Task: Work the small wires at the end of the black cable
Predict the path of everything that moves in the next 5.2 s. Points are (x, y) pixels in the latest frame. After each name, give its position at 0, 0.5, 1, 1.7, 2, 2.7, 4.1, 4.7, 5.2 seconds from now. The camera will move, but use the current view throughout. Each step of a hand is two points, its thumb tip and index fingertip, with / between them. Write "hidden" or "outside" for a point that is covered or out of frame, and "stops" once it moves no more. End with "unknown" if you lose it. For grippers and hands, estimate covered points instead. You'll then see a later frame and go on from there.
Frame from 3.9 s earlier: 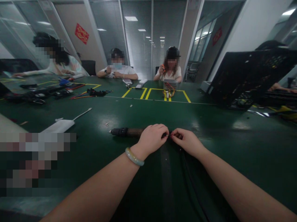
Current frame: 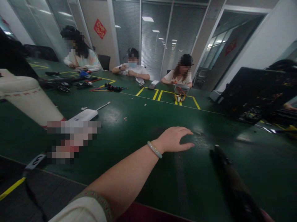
black power cable: hidden (209, 185) (205, 179) (200, 172) (203, 173) (201, 173) stops
left hand: (194, 146)/(196, 136) (187, 137)/(181, 135) (185, 134)/(178, 132) (185, 132)/(179, 132) (182, 130)/(177, 132) (182, 139)/(182, 137) (183, 139)/(184, 139) stops

